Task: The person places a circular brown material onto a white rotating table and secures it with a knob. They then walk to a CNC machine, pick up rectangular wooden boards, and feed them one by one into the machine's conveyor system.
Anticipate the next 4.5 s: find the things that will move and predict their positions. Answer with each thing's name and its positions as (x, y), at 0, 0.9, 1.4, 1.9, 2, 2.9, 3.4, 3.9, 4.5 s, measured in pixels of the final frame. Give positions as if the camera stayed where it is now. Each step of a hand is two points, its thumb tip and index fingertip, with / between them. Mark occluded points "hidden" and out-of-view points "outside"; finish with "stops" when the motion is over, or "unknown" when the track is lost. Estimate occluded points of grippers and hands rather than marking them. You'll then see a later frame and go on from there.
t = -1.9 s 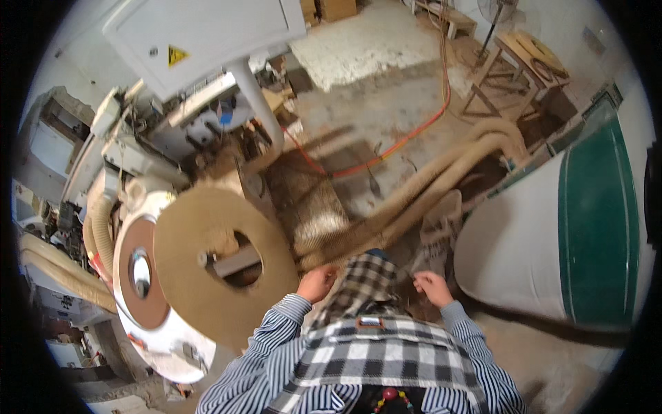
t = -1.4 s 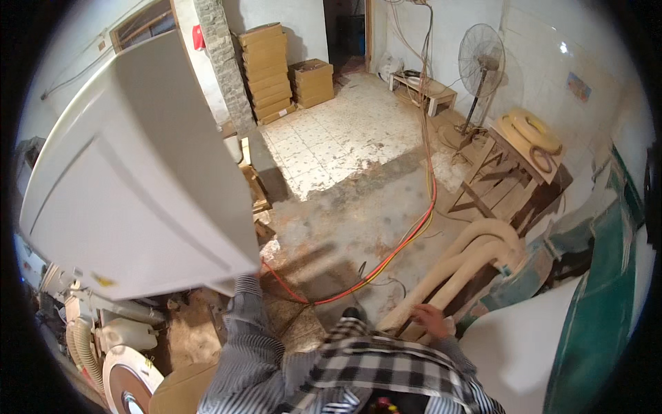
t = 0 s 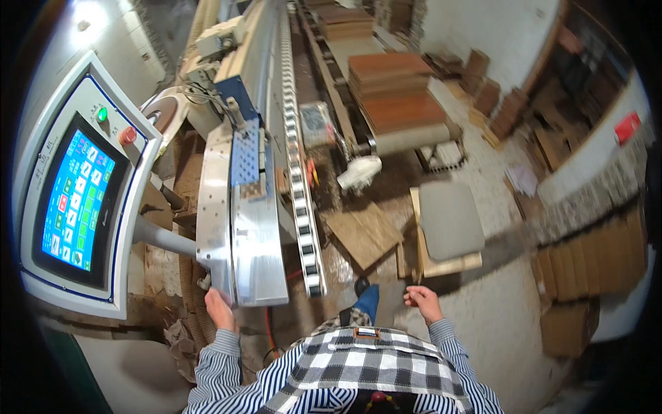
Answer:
reddish-brown rectangular wooden board: (403, 111) (403, 111) (403, 111) (427, 123) (423, 120) (340, 154) (346, 125) (364, 88) (388, 49)
left hand: (210, 288)/(221, 295) (199, 311)/(210, 316) (250, 270)/(240, 273) (255, 266)/(253, 272) (253, 266)/(251, 271) (262, 263)/(258, 266) (263, 264)/(258, 268) (256, 263)/(256, 275) (253, 267)/(256, 281)
right hand: (412, 293)/(407, 291) (446, 129)/(447, 134) (439, 118)/(440, 124) (457, 133)/(451, 138) (454, 136)/(447, 139) (362, 192)/(343, 200) (348, 178)/(344, 182) (342, 131)/(344, 143) (443, 132)/(445, 124)

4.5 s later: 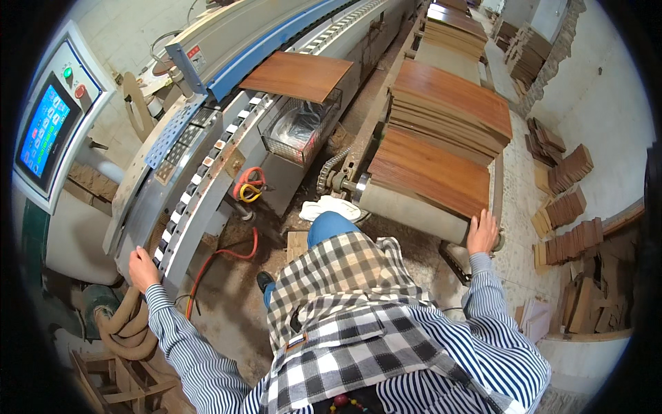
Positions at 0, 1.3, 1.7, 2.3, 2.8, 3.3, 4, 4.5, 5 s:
reddish-brown rectangular wooden board: (432, 169) (232, 197) (165, 229) (157, 231) (170, 208) (222, 143) (283, 68) stops
reddish-brown rectangular wooden board: hidden (432, 174) (432, 174) (432, 174) (432, 174) (432, 174) (432, 174) (423, 183) (397, 195)
right hand: (475, 220)/(485, 211) (304, 229)/(292, 225) (229, 271)/(216, 256) (229, 267)/(224, 262) (245, 235)/(243, 231) (286, 165)/(291, 176) (475, 212)/(488, 207) (466, 227)/(463, 230) (435, 244)/(427, 236)

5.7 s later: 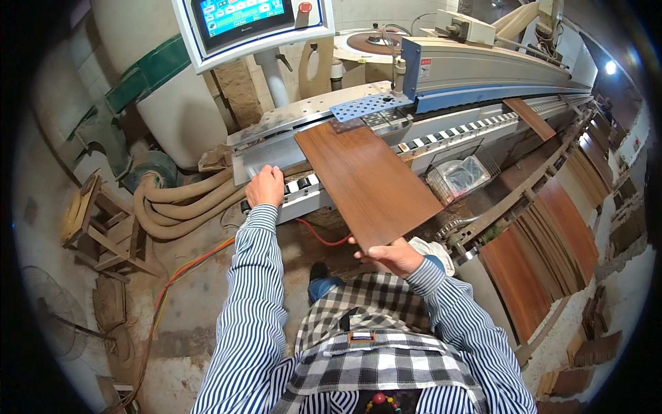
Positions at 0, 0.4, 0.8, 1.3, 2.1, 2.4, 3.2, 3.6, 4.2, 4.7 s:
reddish-brown rectangular wooden board: (367, 182) (359, 175) (379, 172) (415, 161) (516, 140) stops
reddish-brown rectangular wooden board: (516, 282) (516, 282) (516, 282) (516, 282) (516, 282) (543, 274) (478, 227) (379, 179) (366, 174) (395, 167)
right hand: (374, 249)/(362, 230) (349, 246)/(343, 237) (369, 235)/(364, 232) (410, 215)/(403, 225) (498, 318)/(485, 319) (517, 337)/(510, 338) (485, 295)/(478, 286) (390, 236)/(378, 228) (353, 244)/(346, 234) (380, 229)/(374, 225)

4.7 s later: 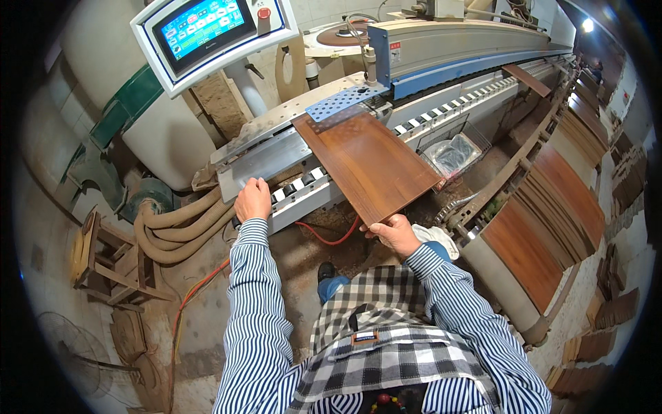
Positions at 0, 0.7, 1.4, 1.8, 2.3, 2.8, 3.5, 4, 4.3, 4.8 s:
reddish-brown rectangular wooden board: (366, 164) (431, 137) (499, 111) (499, 111) (499, 111) (499, 111) (499, 111) (499, 111) (499, 111) hidden
reddish-brown rectangular wooden board: (522, 254) (522, 254) (522, 254) (508, 252) (476, 230) (353, 183) (344, 176) (373, 160) (403, 147) (501, 111)
right hand: (372, 225)/(366, 221) (438, 184)/(429, 196) (537, 309)/(541, 312) (513, 298)/(509, 297) (499, 294)/(498, 277) (382, 236)/(371, 225) (354, 238)/(347, 236) (385, 218)/(376, 229) (416, 199)/(406, 210) (495, 251)/(499, 245)

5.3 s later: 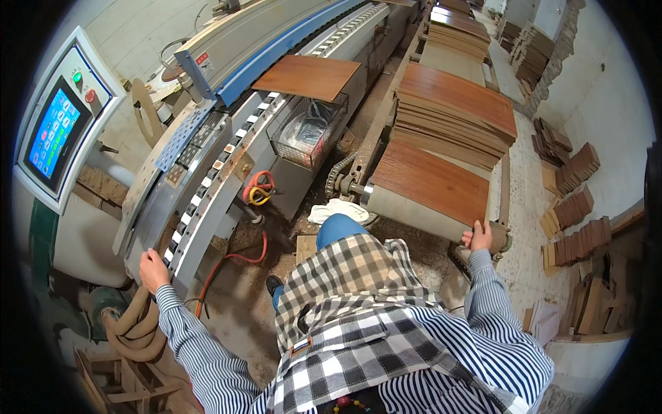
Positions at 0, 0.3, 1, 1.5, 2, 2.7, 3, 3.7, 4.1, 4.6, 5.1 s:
reddish-brown rectangular wooden board: (431, 182) (418, 191) (286, 178) (196, 222) (197, 217) (239, 162) (262, 134) (387, 3) stops
reddish-brown rectangular wooden board: (457, 96) (457, 96) (457, 96) (457, 96) (457, 96) (457, 96) (457, 96) (458, 96) (461, 111) (408, 135) (217, 206)
right hand: (477, 223)/(482, 222) (465, 225)/(462, 227) (369, 211)/(359, 199) (239, 277)/(230, 268) (235, 276)/(231, 272) (269, 210)/(272, 217) (287, 175)/(289, 187) (513, 133)/(515, 136) (511, 160)/(510, 155) (457, 196)/(453, 182) (280, 233)/(273, 227)

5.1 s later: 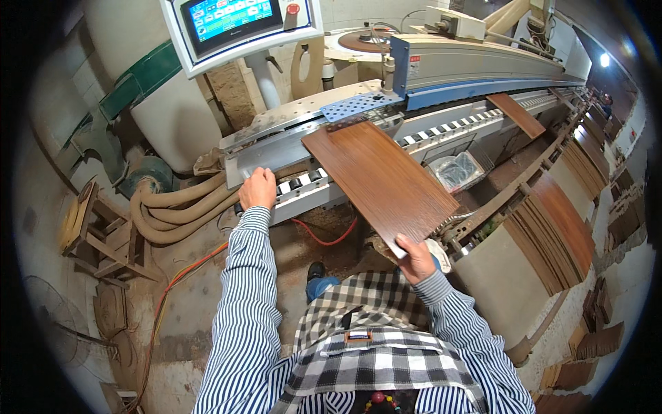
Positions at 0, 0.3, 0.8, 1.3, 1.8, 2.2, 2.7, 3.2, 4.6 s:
reddish-brown rectangular wooden board: (379, 183) (351, 176) (357, 174) (396, 162) (511, 129) stops
reddish-brown rectangular wooden board: (565, 217) (565, 217) (565, 217) (565, 217) (565, 217) (565, 217) (563, 222) (553, 241) (356, 176)
right hand: (402, 237)/(395, 229) (356, 241)/(343, 224) (350, 240)/(346, 232) (392, 216)/(387, 214) (457, 195)/(447, 202) (573, 270)/(578, 274) (579, 275)/(580, 278) (545, 287)/(544, 280) (352, 239)/(348, 233)

